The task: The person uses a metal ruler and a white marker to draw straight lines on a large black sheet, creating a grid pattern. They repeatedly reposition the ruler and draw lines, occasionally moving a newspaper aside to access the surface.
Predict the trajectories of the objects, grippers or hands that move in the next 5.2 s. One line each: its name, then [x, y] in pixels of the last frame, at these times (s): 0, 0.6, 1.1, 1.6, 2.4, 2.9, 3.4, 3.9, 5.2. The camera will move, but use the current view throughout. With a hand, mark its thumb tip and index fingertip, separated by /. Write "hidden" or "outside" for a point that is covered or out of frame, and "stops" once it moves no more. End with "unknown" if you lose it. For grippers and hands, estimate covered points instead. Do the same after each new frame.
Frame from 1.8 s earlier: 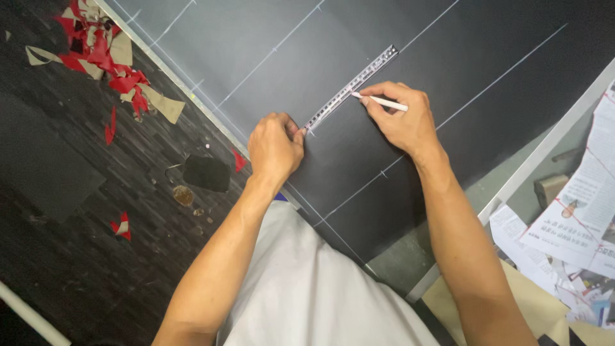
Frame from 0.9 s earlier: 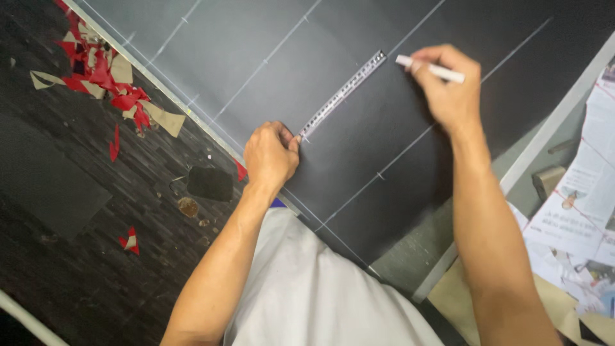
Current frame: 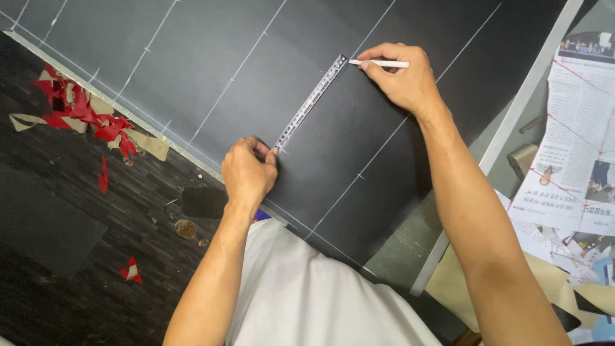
black tape measure: [302, 113] [304, 114] [308, 126] [359, 131] [363, 129] [368, 127] [373, 130] stops
white marker: [380, 63] [380, 64] [392, 84] [441, 82] [427, 84] [455, 90] [450, 91] [448, 89] [410, 134]
left hand: [275, 152]/[265, 158] [275, 155]/[267, 159] [273, 161]/[263, 163] [327, 165]/[318, 170] [332, 166]/[323, 169] [334, 168]/[326, 171] stops
right hand: [364, 66]/[362, 58] [364, 65]/[362, 60] [381, 86]/[380, 76] [428, 74]/[427, 57] [404, 88]/[414, 61] [441, 82]/[437, 72] [435, 87]/[432, 82] [432, 84]/[429, 83] [395, 135]/[391, 125]

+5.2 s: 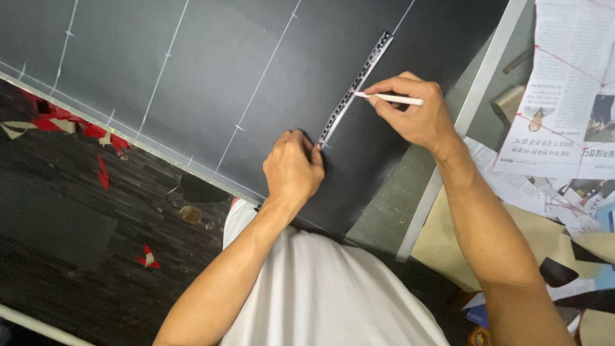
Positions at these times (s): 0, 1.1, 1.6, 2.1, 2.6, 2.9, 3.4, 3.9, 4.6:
black tape measure: [344, 103] [346, 103] [357, 115] [386, 112] [415, 110] [432, 108] [466, 184] stops
white marker: [389, 98] [391, 97] [472, 156] [468, 173] [460, 168] [421, 189] [350, 228] [333, 255] [339, 253]
long metal ruler: [479, 88] [479, 88] [479, 88] [479, 88] [551, 33] [551, 47] [240, 69] [120, 134] [128, 132]
left hand: [316, 149]/[308, 152] [319, 150]/[309, 153] [331, 149]/[322, 150] [390, 144]/[366, 107] [420, 88]/[402, 71] [423, 86]/[409, 63] [165, 95]/[156, 78] [125, 97]/[72, 64] [183, 133]/[91, 63]
right hand: [373, 102]/[367, 91] [375, 103]/[370, 93] [462, 136]/[459, 119] [437, 169]/[457, 160] [438, 170]/[450, 162] [457, 175]/[461, 170] [325, 224]/[338, 212] [310, 256]/[316, 242] [315, 248]/[323, 237]

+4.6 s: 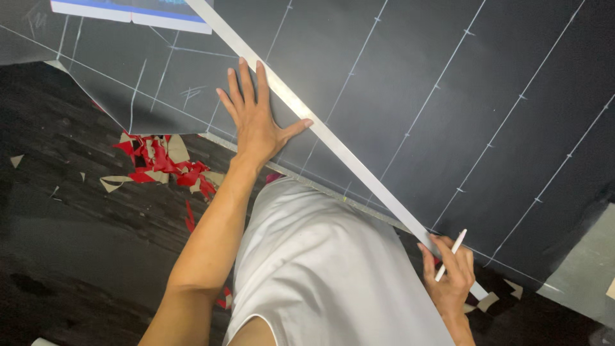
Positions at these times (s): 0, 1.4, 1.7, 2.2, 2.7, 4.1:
white marker: [451, 255] [353, 132] [301, 77] [419, 199] [434, 187] [475, 206]
long metal ruler: [309, 117] [309, 116] [305, 113] [306, 108] [300, 92] [362, 109]
left hand: [314, 126]/[255, 64] [312, 125]/[248, 58] [313, 129]/[252, 63] [317, 126]/[260, 56] [317, 117]/[252, 46] [354, 101]/[294, 35]
right hand: [422, 248]/[433, 236] [339, 135]/[333, 122] [285, 75]/[281, 65] [387, 202]/[390, 185] [396, 204]/[403, 198] [435, 205]/[446, 193]

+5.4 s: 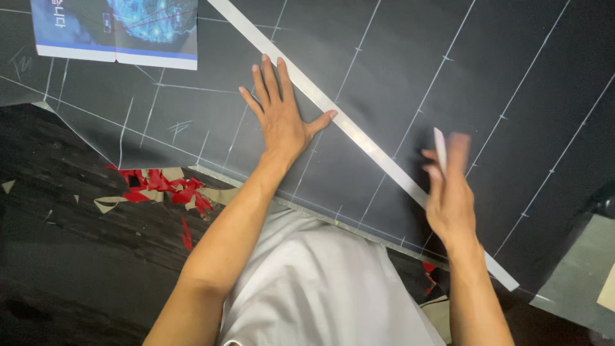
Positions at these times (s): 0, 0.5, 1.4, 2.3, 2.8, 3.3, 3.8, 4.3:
white marker: [441, 156] [353, 110] [387, 137] [477, 194] [483, 189] [489, 184] [494, 178] [371, 48]
long metal ruler: [341, 120] [328, 108] [306, 80] [367, 88] [376, 98] [380, 97] [375, 95] [352, 74]
left hand: [338, 116]/[276, 61] [336, 118]/[273, 59] [328, 109]/[265, 47] [350, 78]/[301, 9] [352, 80]/[300, 12] [356, 77]/[300, 10] [355, 80]/[300, 12] [353, 86]/[296, 13]
right hand: [435, 170]/[452, 137] [358, 116]/[343, 99] [402, 151]/[383, 135] [449, 213]/[465, 196] [455, 207]/[470, 191] [461, 204]/[476, 187] [474, 185]/[478, 167] [371, 53]/[362, 33]

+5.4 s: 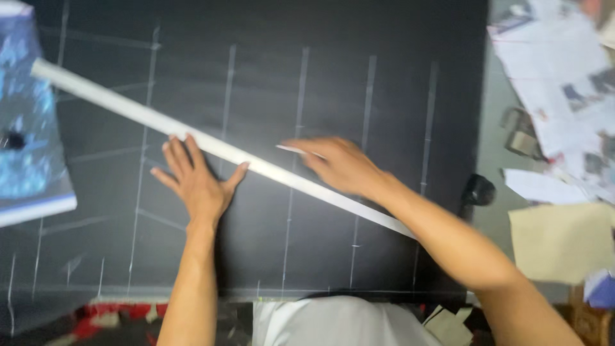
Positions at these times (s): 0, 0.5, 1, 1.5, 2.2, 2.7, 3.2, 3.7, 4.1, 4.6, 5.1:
white marker: [300, 152] [415, 204] [408, 214] [406, 213] [406, 217] [405, 215] [405, 197] [327, 161] [327, 163] [276, 141] [392, 217]
long metal ruler: [245, 161] [273, 161] [273, 154] [285, 163] [289, 163] [287, 161] [272, 145] [277, 155] [281, 159] [269, 154] [296, 174]
left hand: [251, 168]/[185, 136] [256, 163]/[193, 131] [265, 149]/[205, 117] [273, 156]/[211, 125] [275, 159]/[212, 123] [275, 158]/[211, 123] [281, 154]/[219, 118] [279, 158]/[214, 124] [280, 160]/[213, 126] [280, 162]/[215, 127] [282, 171]/[220, 133]
right hand: [306, 157]/[291, 147] [398, 224]/[407, 204] [395, 226]/[399, 214] [396, 223]/[398, 210] [396, 227]/[395, 214] [396, 224]/[395, 212] [402, 208]/[399, 191] [328, 163]/[320, 155] [325, 164]/[318, 158] [273, 142]/[269, 138] [381, 236]/[383, 220]

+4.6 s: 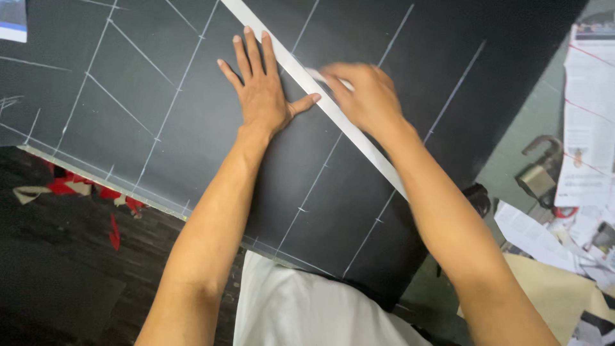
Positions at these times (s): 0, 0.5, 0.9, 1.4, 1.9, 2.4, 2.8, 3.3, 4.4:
white marker: [330, 79] [427, 205] [418, 226] [417, 225] [417, 225] [416, 226] [415, 226] [400, 192] [349, 166]
long metal ruler: [312, 90] [338, 125] [321, 139] [322, 143] [325, 147] [324, 149] [324, 149] [322, 149] [319, 155]
left hand: [321, 104]/[258, 36] [320, 116]/[263, 47] [309, 136]/[254, 69] [308, 139]/[253, 72] [307, 140]/[254, 73] [306, 141]/[254, 76] [307, 141]/[253, 78] [309, 142]/[252, 78] [307, 149]/[247, 87]
right hand: [327, 79]/[322, 71] [406, 220]/[416, 205] [402, 238]/[408, 225] [401, 237]/[407, 224] [402, 236]/[406, 224] [402, 237]/[405, 224] [403, 237]/[405, 224] [400, 200]/[400, 178] [354, 171]/[345, 161]

